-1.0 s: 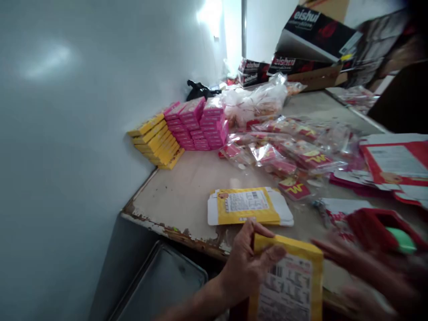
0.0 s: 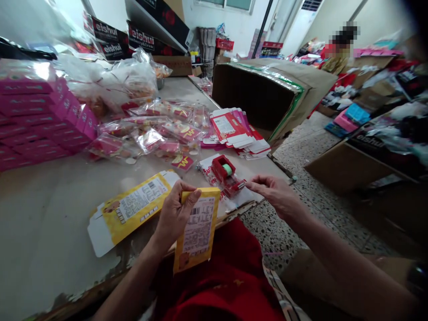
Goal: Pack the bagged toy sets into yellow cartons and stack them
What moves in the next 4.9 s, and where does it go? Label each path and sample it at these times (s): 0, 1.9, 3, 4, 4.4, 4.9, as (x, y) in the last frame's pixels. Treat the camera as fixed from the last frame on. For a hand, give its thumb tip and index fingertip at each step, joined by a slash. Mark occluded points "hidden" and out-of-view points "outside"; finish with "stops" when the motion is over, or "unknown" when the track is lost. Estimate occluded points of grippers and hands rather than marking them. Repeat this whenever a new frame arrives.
yellow carton: (197, 230) outside (29, 247) (91, 252) (152, 214) (149, 223)
clear bag of toy food: (117, 145) (117, 145) (65, 235) (88, 217) hidden hidden
left hand: (200, 192)/(193, 196) (30, 243)/(46, 212) (28, 270)/(20, 215) (97, 252)/(104, 209) (131, 205)/(107, 197) (126, 211)/(102, 204)
right hand: (242, 183)/(247, 188) (72, 211)/(39, 193) (7, 224)/outside (92, 207)/(101, 190) (160, 196)/(164, 173) (168, 199)/(167, 200)

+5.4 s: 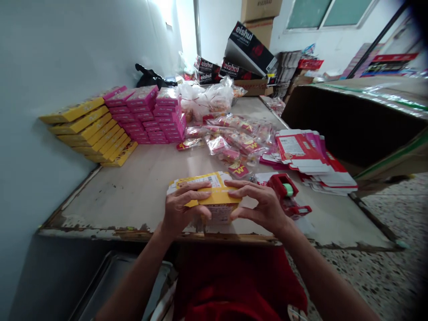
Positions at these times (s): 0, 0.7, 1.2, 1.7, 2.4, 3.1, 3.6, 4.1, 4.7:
yellow carton: (217, 203) (215, 198) (227, 202) (260, 244) (281, 251) (270, 273) (146, 158) (131, 150) (143, 152)
yellow carton: (197, 183) (197, 183) (197, 183) (197, 183) (197, 183) (197, 183) (197, 183) (197, 183) (210, 175)
left hand: (213, 208)/(211, 198) (212, 198)/(211, 193) (212, 195)/(204, 192) (238, 219)/(235, 225) (268, 216)/(259, 224) (299, 270)/(281, 246) (131, 173)/(137, 165) (137, 168)/(137, 156) (213, 178)/(209, 174)
right hand: (229, 209)/(230, 201) (229, 194)/(226, 188) (254, 208)/(254, 172) (296, 199)/(296, 203) (309, 220)/(316, 229) (286, 255)/(285, 239) unknown

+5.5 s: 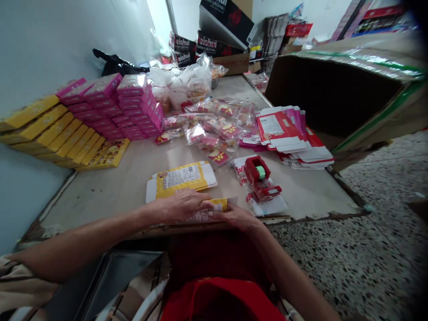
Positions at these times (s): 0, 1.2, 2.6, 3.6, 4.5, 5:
yellow carton: (204, 209) (215, 244) (200, 210) (225, 232) (220, 256) (108, 185)
left hand: (209, 205)/(208, 206) (196, 198)/(203, 198) (196, 176)/(188, 177) (248, 196)/(238, 199) (241, 255)/(234, 216) (88, 194)/(81, 199)
right hand: (210, 218)/(206, 212) (228, 194)/(221, 202) (268, 183)/(269, 170) (274, 197)/(277, 205) (238, 229)/(242, 206) unknown

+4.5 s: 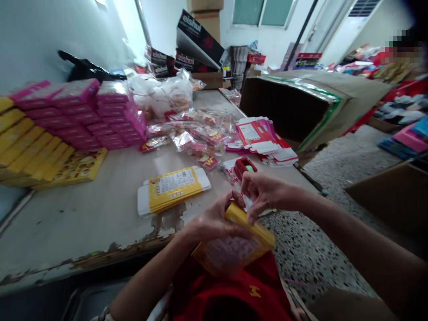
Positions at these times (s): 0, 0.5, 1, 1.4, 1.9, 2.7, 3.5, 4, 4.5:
yellow carton: (233, 244) (92, 199) (104, 199) (108, 177) (145, 170) (201, 192) (192, 196) (193, 200) (195, 203)
clear bag of toy food: (185, 141) (185, 141) (182, 147) (142, 129) (166, 138) (190, 176) hidden hidden hidden
left hand: (253, 236)/(238, 207) (68, 212)/(56, 220) (128, 196)/(108, 178) (124, 196)/(104, 159) (167, 181)/(128, 148) unknown

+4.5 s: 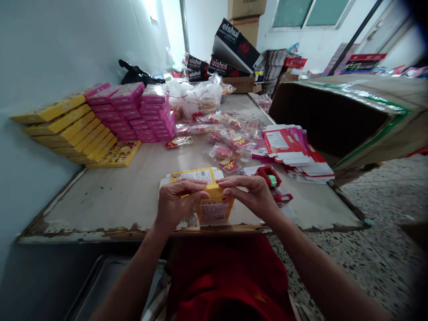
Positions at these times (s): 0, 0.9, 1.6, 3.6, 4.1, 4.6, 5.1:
yellow carton: (214, 202) (233, 229) (266, 246) (117, 143) (131, 147) stops
yellow carton: (191, 177) (191, 177) (191, 177) (191, 177) (192, 160) (238, 195) (254, 209)
left hand: (209, 194)/(206, 189) (227, 209)/(225, 211) (258, 215)/(255, 219) (119, 165)/(121, 158) (199, 176)/(196, 169) (224, 204)/(223, 200) (222, 210)/(222, 205)
right hand: (223, 194)/(220, 186) (280, 189)/(280, 196) (288, 204)/(290, 212) unknown

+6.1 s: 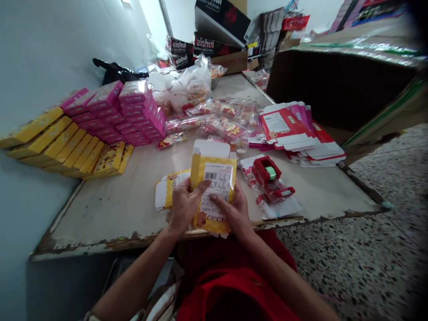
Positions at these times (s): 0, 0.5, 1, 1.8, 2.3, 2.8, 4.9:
yellow carton: (213, 189) (225, 240) (232, 246) (232, 249) (222, 224) (231, 237) (145, 187)
left hand: (209, 182)/(205, 181) (195, 198)/(204, 196) (214, 199)/(215, 192) (226, 218)/(217, 207) (214, 180)/(213, 185) (239, 192)/(233, 200) (148, 195)/(142, 167)
right hand: (213, 196)/(222, 174) (229, 195)/(224, 188) (235, 196)/(230, 191) (237, 210)/(235, 204) (278, 185)/(281, 189) (291, 204)/(292, 213) (206, 141)/(201, 136)

